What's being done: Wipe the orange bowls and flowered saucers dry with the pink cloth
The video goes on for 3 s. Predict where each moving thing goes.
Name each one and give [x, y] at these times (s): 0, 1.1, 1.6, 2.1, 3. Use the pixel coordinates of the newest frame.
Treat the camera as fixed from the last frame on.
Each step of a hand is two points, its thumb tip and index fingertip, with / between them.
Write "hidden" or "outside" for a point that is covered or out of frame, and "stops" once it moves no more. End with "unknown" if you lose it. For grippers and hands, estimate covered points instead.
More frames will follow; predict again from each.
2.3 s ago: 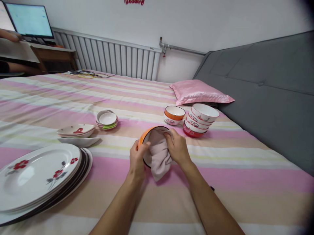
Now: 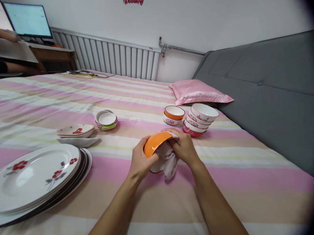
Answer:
orange bowl with white inside: [159, 150] hidden [140, 138] [151, 141] [158, 146]
pink cloth: [168, 159] [150, 162] [178, 125] [161, 137] [163, 145]
right hand: [169, 137]/[160, 132] [152, 145]/[153, 155] [185, 124]/[184, 121] [152, 139]/[152, 136] [154, 153]/[151, 146]

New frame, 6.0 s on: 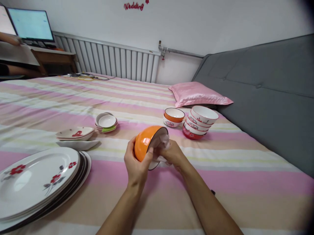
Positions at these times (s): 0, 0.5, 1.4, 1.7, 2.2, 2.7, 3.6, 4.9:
orange bowl with white inside: [151, 147] [153, 146] [164, 169] [164, 171] [159, 154] [148, 146] [158, 155] [152, 149]
pink cloth: [161, 146] [164, 145] [163, 152] [161, 154] [170, 143] [159, 157] [164, 148] [171, 139]
left hand: [151, 146]/[142, 136] [155, 150]/[142, 135] [160, 157]/[160, 157] [161, 159]/[160, 158] [156, 154]/[156, 143] [143, 150]/[136, 135] [162, 163]/[156, 146] [144, 147]/[143, 146]
right hand: [155, 150]/[155, 149] [155, 148]/[158, 148] [162, 147]/[156, 147] [159, 150]/[153, 151] [166, 142]/[162, 140] [149, 151]/[146, 145] [163, 145]/[157, 141] [174, 135]/[181, 129]

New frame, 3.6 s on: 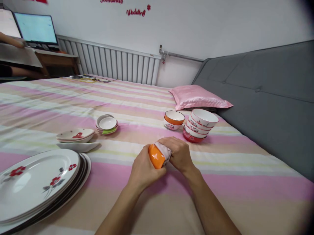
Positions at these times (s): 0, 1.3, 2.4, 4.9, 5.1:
orange bowl with white inside: [159, 158] [152, 152] hidden hidden [151, 150]
pink cloth: [164, 151] [172, 142] [158, 146] [156, 162] [157, 166]
left hand: [163, 166]/[156, 149] [145, 150]/[144, 148] unknown
right hand: [164, 148]/[157, 144] [175, 138]/[181, 132] [155, 151]/[158, 142] [151, 161]/[150, 157] [149, 161]/[149, 161]

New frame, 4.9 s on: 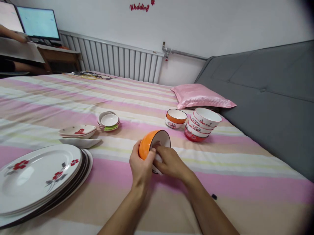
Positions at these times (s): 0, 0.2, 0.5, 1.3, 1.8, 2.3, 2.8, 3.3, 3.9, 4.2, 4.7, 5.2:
orange bowl with white inside: hidden [152, 148] [145, 144] [148, 144] [148, 145] [155, 148] [158, 149] [168, 168] [172, 180] [168, 168] [153, 149] [160, 143]
pink cloth: [158, 160] [158, 164] [176, 146] [175, 150] [167, 147] [167, 157] [169, 158] [178, 149] [166, 150] [174, 145] [164, 165] [168, 165]
right hand: [153, 159]/[151, 155] [151, 159]/[150, 159] [177, 132]/[176, 126] [178, 130]/[179, 134] [168, 139]/[168, 136] [161, 147]/[160, 141] [163, 152]/[159, 144] [182, 155]/[169, 152] [173, 161]/[169, 164] [174, 152]/[163, 150] [155, 147]/[154, 142] [162, 144]/[160, 136]

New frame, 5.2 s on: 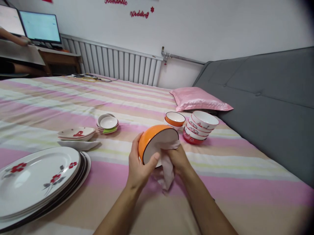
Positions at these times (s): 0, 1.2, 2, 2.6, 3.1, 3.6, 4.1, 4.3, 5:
orange bowl with white inside: [158, 146] [147, 148] [137, 142] [151, 122] [171, 103] [173, 110] [174, 115] stops
pink cloth: [166, 167] [163, 158] [156, 166] [156, 159] [156, 159] [156, 159] [156, 159] [156, 159] [154, 153]
left hand: [158, 152]/[145, 133] [133, 148]/[136, 141] [127, 140]/[128, 140] [122, 134]/[129, 134] [122, 134]/[132, 138] [123, 135]/[134, 140] [125, 135]/[135, 140] [125, 136]/[135, 141] [128, 136]/[137, 141]
right hand: [160, 146]/[159, 138] [157, 154]/[152, 148] [150, 140]/[150, 141] [160, 128]/[159, 128] [175, 106]/[174, 106] unknown

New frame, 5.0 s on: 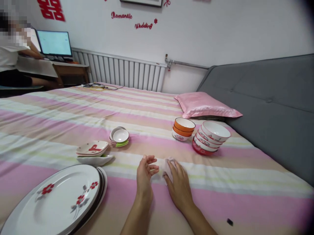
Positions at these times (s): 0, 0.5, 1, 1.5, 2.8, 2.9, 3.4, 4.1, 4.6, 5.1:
pink cloth: [170, 169] [171, 167] [172, 170] [189, 214] outside outside outside outside outside outside
left hand: [146, 154]/[153, 157] [149, 154]/[154, 157] [157, 160]/[152, 156] [162, 226]/[153, 197] outside outside outside outside outside outside
right hand: [166, 173]/[168, 160] [169, 173]/[168, 160] [171, 171]/[169, 160] [189, 206]/[181, 189] outside outside outside outside outside outside

